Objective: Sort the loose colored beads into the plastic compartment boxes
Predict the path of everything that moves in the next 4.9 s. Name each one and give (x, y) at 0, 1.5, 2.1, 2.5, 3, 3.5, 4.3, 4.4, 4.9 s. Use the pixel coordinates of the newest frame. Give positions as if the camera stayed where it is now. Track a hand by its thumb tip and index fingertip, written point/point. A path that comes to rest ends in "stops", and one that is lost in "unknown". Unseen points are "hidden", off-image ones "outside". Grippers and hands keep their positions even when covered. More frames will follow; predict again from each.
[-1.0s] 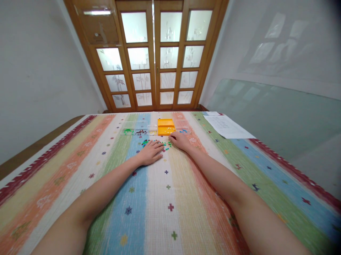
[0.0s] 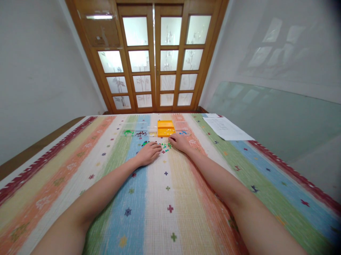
green bead: hidden hidden hidden hidden (143, 139) (141, 136) (126, 132) (124, 133) hidden
left hand: (161, 153)/(164, 151) (125, 129)/(128, 130) (142, 144)/(144, 144) (143, 145)/(144, 145) (143, 141)/(144, 140) (142, 138)/(143, 136) (126, 133)/(127, 131) (124, 133)/(125, 131) (125, 134)/(125, 133)

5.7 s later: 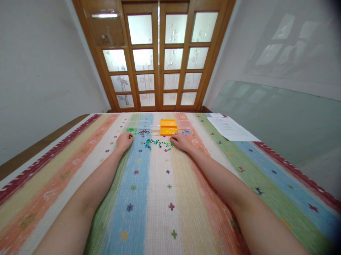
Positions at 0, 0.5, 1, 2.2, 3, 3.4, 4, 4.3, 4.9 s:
dark red bead: hidden hidden hidden (144, 140) (138, 130) hidden hidden hidden hidden
left hand: (132, 139)/(133, 139) (129, 130)/(129, 132) (130, 131)/(130, 128) (144, 142)/(145, 142) (139, 133)/(140, 129) (140, 136)/(141, 128) (144, 144)/(147, 144) (146, 147)/(147, 146) (153, 149)/(152, 149)
right hand: (172, 139)/(171, 141) (171, 139)/(171, 141) (172, 139)/(171, 141) (171, 139)/(170, 141) (172, 139)/(171, 141) (172, 139)/(171, 141) (171, 139)/(171, 141) (166, 139)/(164, 140) (160, 148)/(159, 147)

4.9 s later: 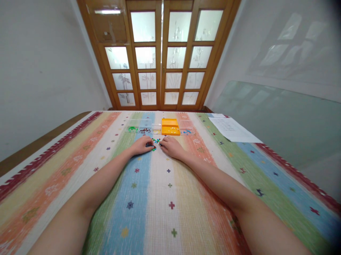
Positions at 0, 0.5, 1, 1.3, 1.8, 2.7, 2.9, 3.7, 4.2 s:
blue bead: hidden hidden hidden hidden hidden (160, 144) (164, 141) (179, 131) hidden
right hand: (161, 146)/(160, 146) (161, 147)/(160, 146) (161, 148)/(159, 147) (161, 147)/(160, 147) (160, 149)/(160, 149) (161, 148)/(160, 149) (165, 142)/(164, 143) (179, 132)/(177, 133) (168, 139)/(167, 140)

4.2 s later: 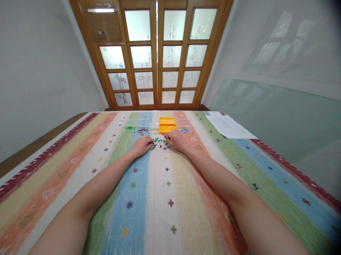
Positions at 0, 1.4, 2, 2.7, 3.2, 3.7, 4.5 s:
left hand: (153, 145)/(154, 145) (157, 149)/(159, 142) (156, 147)/(159, 145) (160, 152)/(166, 148) (151, 142)/(155, 137) (143, 137)/(144, 130) (146, 141)/(149, 141)
right hand: (166, 138)/(165, 139) (183, 127)/(183, 126) (176, 132)/(175, 129) (175, 133)/(173, 132) (174, 134)/(172, 133) (173, 135)/(172, 134) (173, 135)/(171, 136)

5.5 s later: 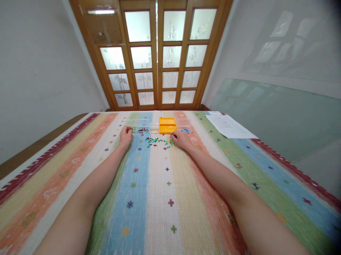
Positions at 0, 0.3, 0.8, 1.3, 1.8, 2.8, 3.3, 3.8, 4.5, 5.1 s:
green bead: hidden hidden hidden hidden (149, 142) (144, 135) (132, 131) hidden hidden hidden
left hand: (132, 131)/(132, 129) (128, 131)/(130, 128) (132, 133)/(133, 127) (148, 142)/(150, 141) (149, 143)/(150, 143) (141, 136)/(145, 136) (131, 130)/(133, 129) (131, 132)/(131, 126) (144, 138)/(147, 138) (147, 140)/(150, 141)
right hand: (173, 136)/(171, 137) (172, 136)/(171, 137) (173, 136)/(172, 138) (173, 136)/(172, 138) (172, 136)/(172, 138) (172, 136)/(172, 139) (172, 136)/(172, 138) (172, 136)/(172, 138) (168, 138)/(167, 138) (163, 144)/(158, 143)

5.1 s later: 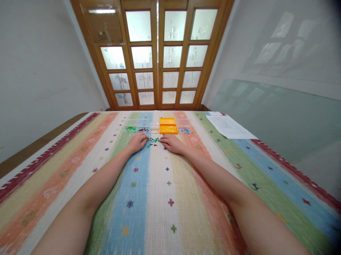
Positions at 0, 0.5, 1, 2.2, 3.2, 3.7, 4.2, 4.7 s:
right hand: (163, 144)/(158, 143) (163, 143)/(159, 142) (164, 141)/(159, 140) (178, 131)/(176, 130) (176, 132)/(175, 131) stops

